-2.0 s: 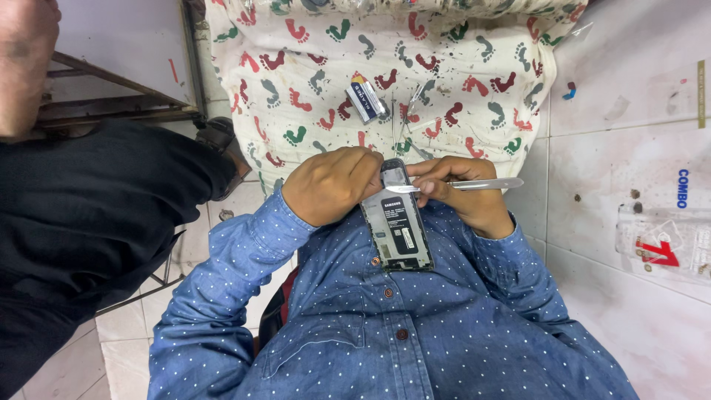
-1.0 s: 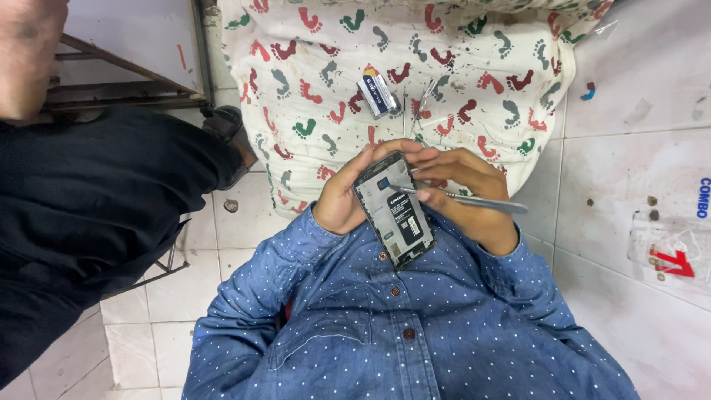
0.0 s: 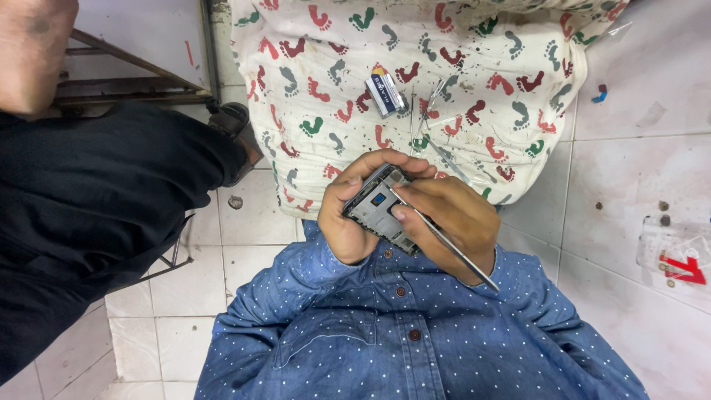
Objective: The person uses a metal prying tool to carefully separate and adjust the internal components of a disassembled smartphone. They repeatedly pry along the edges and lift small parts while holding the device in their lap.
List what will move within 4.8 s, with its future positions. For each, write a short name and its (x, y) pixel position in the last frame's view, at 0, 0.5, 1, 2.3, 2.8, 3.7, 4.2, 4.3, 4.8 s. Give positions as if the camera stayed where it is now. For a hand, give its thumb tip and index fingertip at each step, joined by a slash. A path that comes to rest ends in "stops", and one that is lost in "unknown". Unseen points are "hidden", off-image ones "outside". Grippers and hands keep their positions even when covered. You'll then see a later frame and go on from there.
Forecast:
disassembled Samsung smartphone: (387, 209) (377, 204) (370, 204) (382, 205) (380, 205) (380, 204) (382, 211) (396, 230) (443, 281)
metal prying tool: (444, 240) (426, 240) (413, 249) (429, 234) (424, 229) (423, 227) (415, 244) (435, 253) (483, 302)
left hand: (352, 184)/(403, 160) (343, 175)/(386, 157) (338, 180)/(379, 163) (348, 178)/(385, 161) (349, 175)/(386, 158) (348, 174)/(385, 155) (355, 181)/(391, 164) (368, 195)/(403, 181) (417, 233)/(454, 227)
right hand: (398, 212)/(402, 191) (380, 205)/(380, 189) (372, 216)/(371, 197) (384, 207)/(384, 194) (388, 199)/(388, 185) (381, 197)/(382, 188) (389, 212)/(388, 200) (397, 225)/(397, 213) (455, 257)/(457, 245)

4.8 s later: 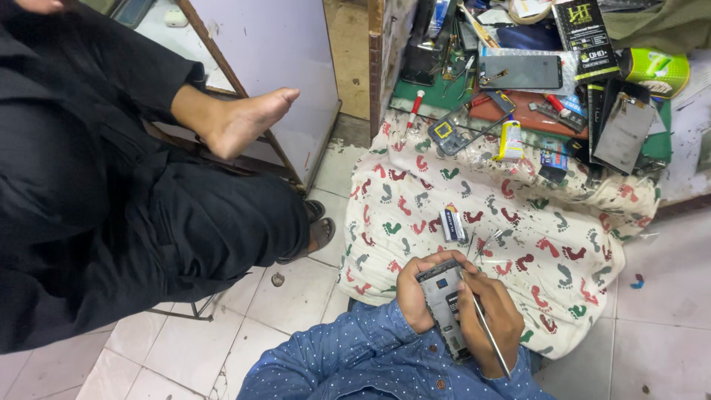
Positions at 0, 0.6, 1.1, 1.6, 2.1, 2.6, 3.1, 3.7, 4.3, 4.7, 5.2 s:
disassembled Samsung smartphone: (449, 310) (404, 234) (400, 232) (399, 232) (399, 231) (401, 231) (400, 233) (400, 230) (400, 231) (402, 234) (379, 224)
metal prying tool: (487, 330) (447, 260) (438, 258) (442, 256) (442, 255) (440, 255) (436, 250) (433, 261) (427, 261) (454, 252) (407, 265)
left hand: (427, 262)/(460, 260) (378, 197)/(410, 186) (372, 199)/(408, 186) (372, 198)/(406, 186) (373, 197)/(408, 187) (375, 198)/(409, 186) (374, 196)/(408, 186) (374, 196)/(410, 187) (375, 196)/(414, 186) (375, 199)/(424, 191) (351, 163)/(394, 168)
right hand: (463, 287)/(465, 276) (409, 227)/(410, 221) (408, 226)/(410, 214) (409, 226)/(409, 213) (410, 225)/(410, 209) (407, 225)/(408, 217) (410, 219)/(412, 208) (401, 229)/(401, 216) (395, 232)/(394, 218) (413, 230)/(403, 219) (418, 258)/(403, 245)

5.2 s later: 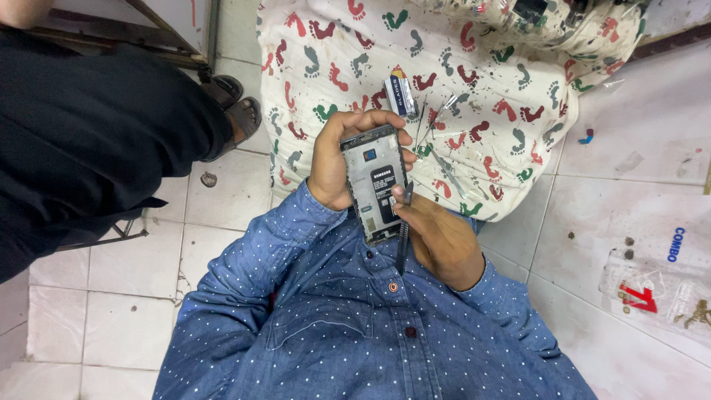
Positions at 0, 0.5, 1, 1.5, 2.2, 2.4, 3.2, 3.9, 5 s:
disassembled Samsung smartphone: (378, 183) (380, 187) (383, 205) stops
metal prying tool: (404, 228) (402, 195) hidden hidden hidden hidden hidden hidden (418, 211)
left hand: (354, 112)/(400, 123) (339, 127)/(389, 141) (358, 141)/(413, 184) (360, 138)/(416, 184) (327, 145)/(417, 178) (327, 147)/(415, 182) (326, 152)/(415, 175) (335, 164)/(410, 172) (325, 151)/(407, 181)
right hand: (415, 222)/(404, 206) (413, 213)/(408, 186) (402, 215)/(400, 197) (408, 216)/(399, 198) (400, 213)/(396, 196) (395, 211)/(391, 197) (391, 212)/(386, 191) (399, 211)/(387, 187) (396, 208)/(388, 185)

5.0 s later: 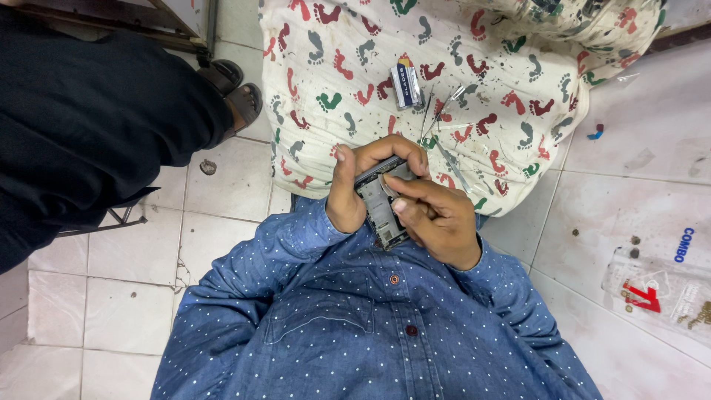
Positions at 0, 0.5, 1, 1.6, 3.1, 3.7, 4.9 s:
metal prying tool: (423, 207) (435, 184) (434, 191) (500, 136) hidden hidden (515, 202)
left hand: (329, 144)/(413, 177) (343, 142)/(428, 132) (371, 144)/(432, 115) (348, 113)/(432, 123) (334, 124)/(419, 155) (337, 126)/(419, 162) (324, 124)/(411, 146)
right hand: (400, 203)/(393, 179) (412, 186)/(425, 156) (419, 183)/(426, 170) (472, 135)/(492, 111) (393, 198)/(385, 170) (397, 202)/(386, 175) (443, 232)/(430, 216)

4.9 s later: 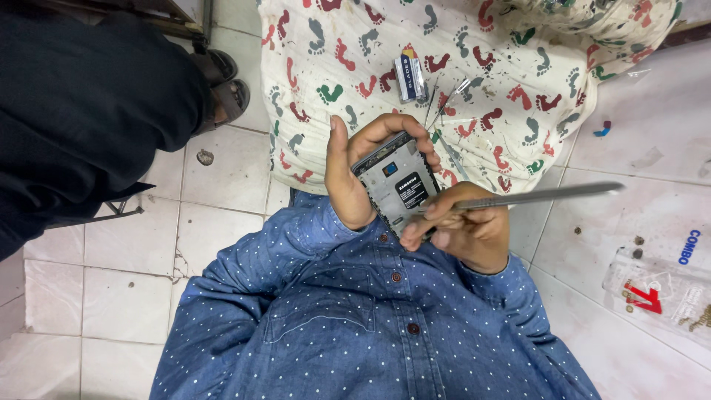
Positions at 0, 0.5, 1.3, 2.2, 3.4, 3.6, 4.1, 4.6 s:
metal prying tool: (522, 199) (457, 224) (441, 242) (445, 227) (437, 226) (432, 224) (425, 234) (434, 222)
left hand: (325, 115)/(415, 139) (321, 141)/(415, 151) (337, 135)/(404, 161) (339, 135)/(401, 155) (333, 132)/(406, 148) (337, 133)/(403, 143) (337, 133)/(401, 148) (340, 128)/(402, 142)
right hand: (446, 228)/(433, 211) (406, 194)/(410, 170) (386, 197)/(388, 182) (390, 192)/(389, 178) (390, 182)/(393, 170) (392, 174)/(399, 164) (376, 189)/(377, 180) (391, 168)/(395, 158)

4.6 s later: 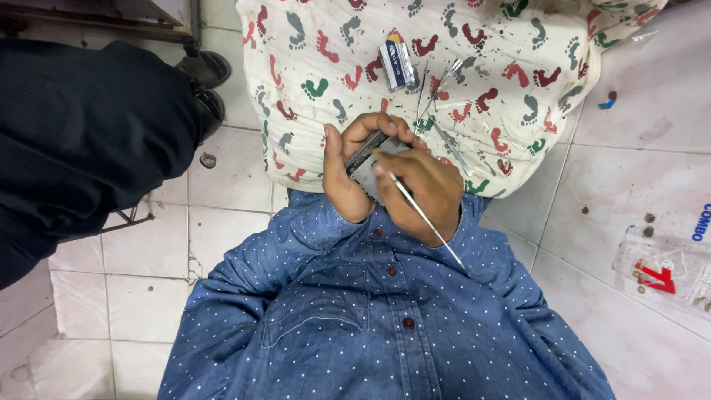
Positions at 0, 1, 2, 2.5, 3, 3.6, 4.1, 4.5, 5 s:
disassembled Samsung smartphone: (386, 173) (390, 168) (393, 164) (392, 162) (392, 159) (385, 167) (386, 162) (399, 156) (397, 157)
metal prying tool: (424, 218) (429, 207) (419, 224) (415, 224) (418, 217) (436, 188) (434, 189) (412, 217) (416, 217)
left hand: (323, 127)/(388, 136) (319, 127)/(394, 132) (321, 121)/(395, 131) (319, 122)/(393, 126) (318, 119)/(394, 121) (315, 115)/(391, 115) (317, 113)/(390, 114) (317, 116)/(391, 119) (321, 116)/(392, 121)

